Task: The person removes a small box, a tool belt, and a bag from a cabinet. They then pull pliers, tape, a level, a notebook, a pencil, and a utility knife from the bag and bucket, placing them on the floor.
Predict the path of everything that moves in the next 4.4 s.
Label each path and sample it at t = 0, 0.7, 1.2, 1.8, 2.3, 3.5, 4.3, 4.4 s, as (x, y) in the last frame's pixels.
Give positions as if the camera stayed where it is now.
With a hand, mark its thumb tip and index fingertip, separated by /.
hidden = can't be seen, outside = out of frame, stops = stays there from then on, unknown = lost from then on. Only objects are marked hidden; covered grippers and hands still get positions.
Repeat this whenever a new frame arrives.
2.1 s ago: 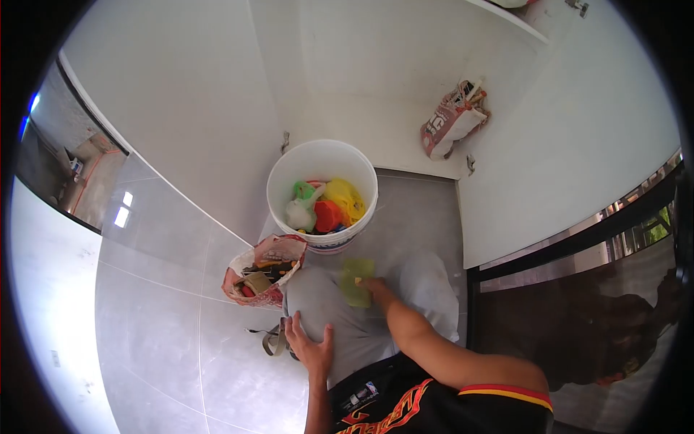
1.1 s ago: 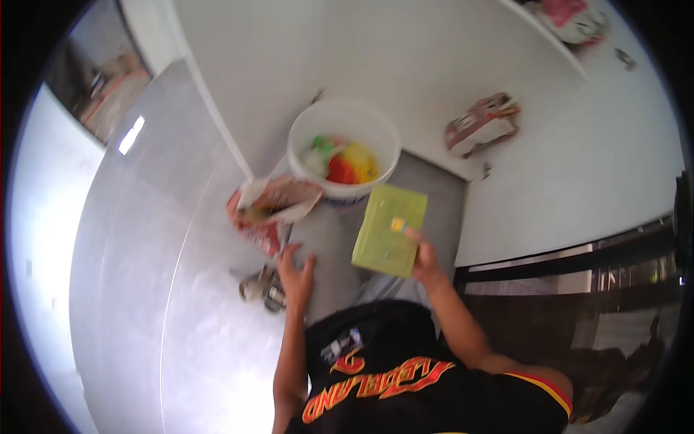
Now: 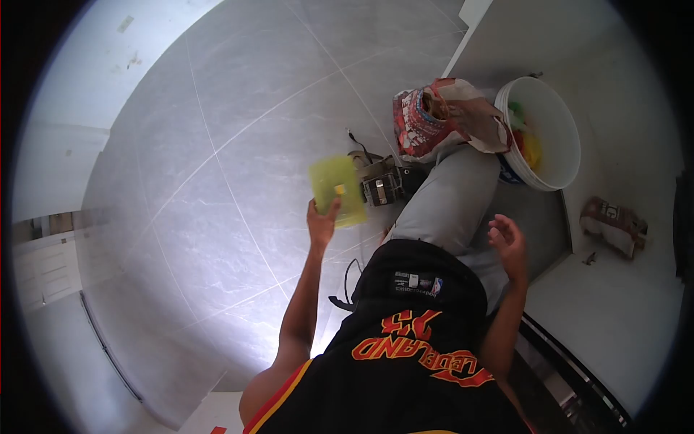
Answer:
green plastic box: (337, 191) (314, 208) (322, 211) stops
dark gray tool belt: (382, 181) (382, 181) (383, 178) (374, 171) (416, 193) (527, 248) (574, 292) (581, 290)
left hand: (339, 198)/(327, 195) (319, 207)/(301, 202) (390, 196)/(394, 170) (362, 208)/(348, 153) (409, 256)/(359, 183) (532, 262)/(527, 189) (466, 280)/(475, 261) (464, 264)/(470, 251)
right hand: (492, 228)/(495, 215) (494, 236)/(498, 231) (485, 237)/(491, 229) (466, 224)/(480, 193) (393, 270)/(423, 180) (497, 310)/(484, 243) (575, 325)/(588, 262) (586, 326)/(593, 264)

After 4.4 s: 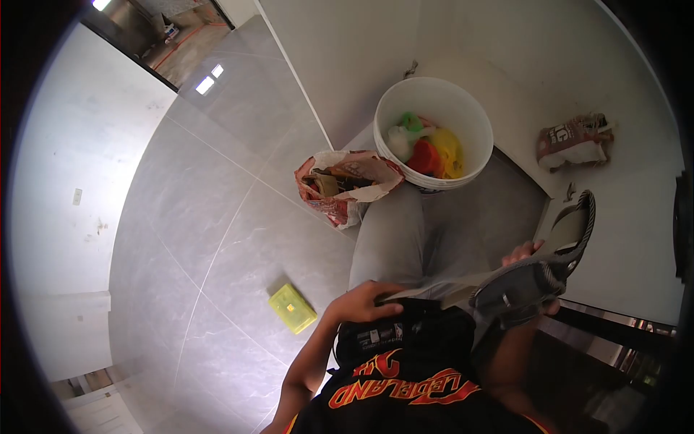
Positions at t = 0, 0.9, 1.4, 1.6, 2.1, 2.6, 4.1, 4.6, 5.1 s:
dark gray tool belt: (528, 280) (461, 271) (504, 250) (521, 247) (522, 238) (511, 242) (462, 251) stops
white plastic bucket: (433, 133) (433, 133) (433, 133) (433, 133) (425, 139) (432, 149) stops
left hand: (399, 313)/(405, 296) (442, 260)/(448, 225) (514, 208)/(513, 199) (511, 182)/(496, 155) (438, 195)/(436, 186) (395, 223)/(381, 193) (422, 248)/(421, 235) outside outside
right hand: (554, 312)/(534, 239) (487, 297)/(458, 266) (520, 274)/(498, 248) (547, 263)/(529, 234) (540, 263)/(532, 233) (529, 259)/(512, 234) (489, 254)/(471, 241) stops

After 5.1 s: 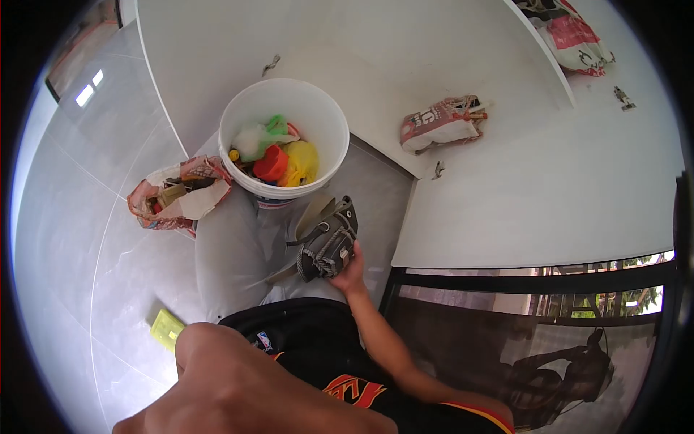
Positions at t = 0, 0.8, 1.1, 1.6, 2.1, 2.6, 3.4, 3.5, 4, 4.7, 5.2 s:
left hand: outside (143, 424)/outside (100, 349)/outside (258, 280)/(254, 278) (262, 274)/(257, 273) stops

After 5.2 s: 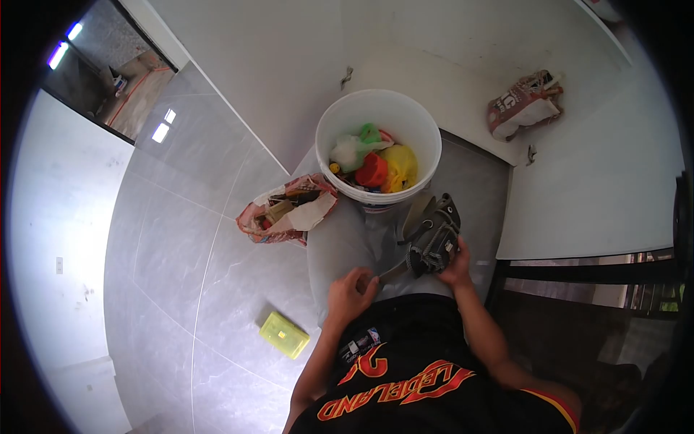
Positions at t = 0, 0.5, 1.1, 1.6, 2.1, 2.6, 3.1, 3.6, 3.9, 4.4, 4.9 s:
dark gray tool belt: (433, 235) (432, 235) (433, 235) (432, 235) (431, 234) (430, 234) (430, 234) (431, 234) (428, 235) (429, 236) (497, 209)
open red and white tool bag: (286, 209) (286, 209) (286, 209) (286, 209) (286, 209) (286, 209) (286, 209) (286, 209) (286, 209) (279, 210) (267, 243)
left hand: (376, 277)/(369, 273) (375, 278)/(368, 272) (375, 278)/(368, 272) (376, 277)/(369, 272) (375, 277)/(368, 272) (375, 278)/(368, 272) (375, 278)/(368, 272) (366, 274)/(364, 272) (287, 231)/(298, 235) (270, 218)/(277, 223) (230, 260)/(236, 274)

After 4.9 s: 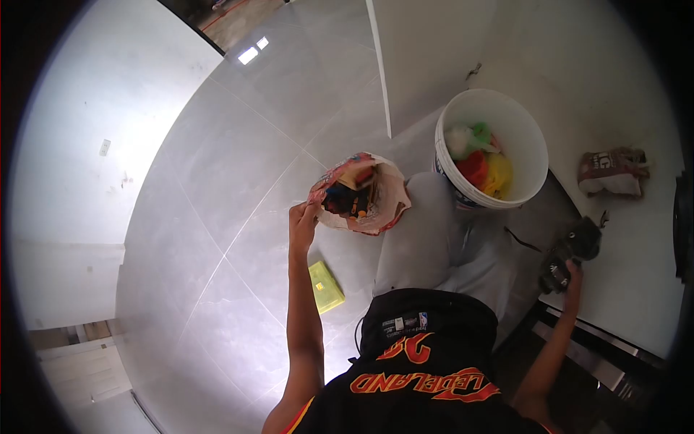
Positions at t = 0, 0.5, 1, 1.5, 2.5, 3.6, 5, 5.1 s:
dark gray tool belt: (569, 255) (521, 259) (523, 267) stops
open red and white tool bag: (359, 194) (353, 202) (355, 204) (356, 206) (356, 206) (356, 206) (349, 215) (350, 218)
cream plastic case: (361, 174) (361, 174) (361, 174) (361, 174) hidden (300, 279) (310, 301) (310, 301)
left hand: (316, 197)/(317, 213) (311, 213)/(317, 228) (314, 214)/(323, 228) (332, 229)/(322, 228) (388, 191)/(381, 181) (302, 294)/(277, 262) (299, 203)/(303, 221) (301, 209)/(305, 227)
right hand: (571, 259)/(565, 250) (524, 267)/(517, 267) (538, 254)/(545, 253) (453, 248)/(454, 243) (440, 247)/(441, 243) (444, 247)/(443, 243) (405, 202)/(400, 202) (405, 208)/(399, 208)

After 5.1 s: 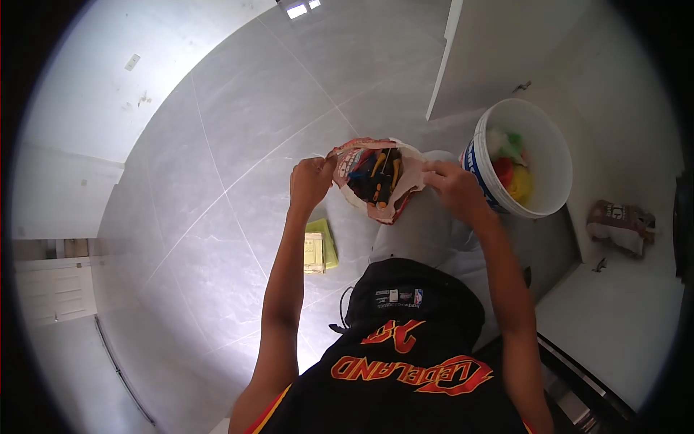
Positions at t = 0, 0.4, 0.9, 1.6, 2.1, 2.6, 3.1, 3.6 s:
orange and black pliers: (381, 195) (381, 195) hidden hidden hidden hidden (350, 228) (372, 320)
left hand: (333, 154)/(329, 173) (340, 170)/(334, 188) (388, 192)/(384, 188) (384, 172)/(378, 170) (385, 161)/(383, 156) (390, 177)/(380, 171) (371, 222)/(363, 198) (389, 287)/(388, 282)
right hand: (437, 181)/(432, 179) (429, 190)/(424, 185) (412, 215)/(409, 210) (414, 214)/(410, 210) (417, 213)/(412, 208) (415, 213)/(412, 208) (420, 214)/(416, 205) (392, 295)/(388, 254)

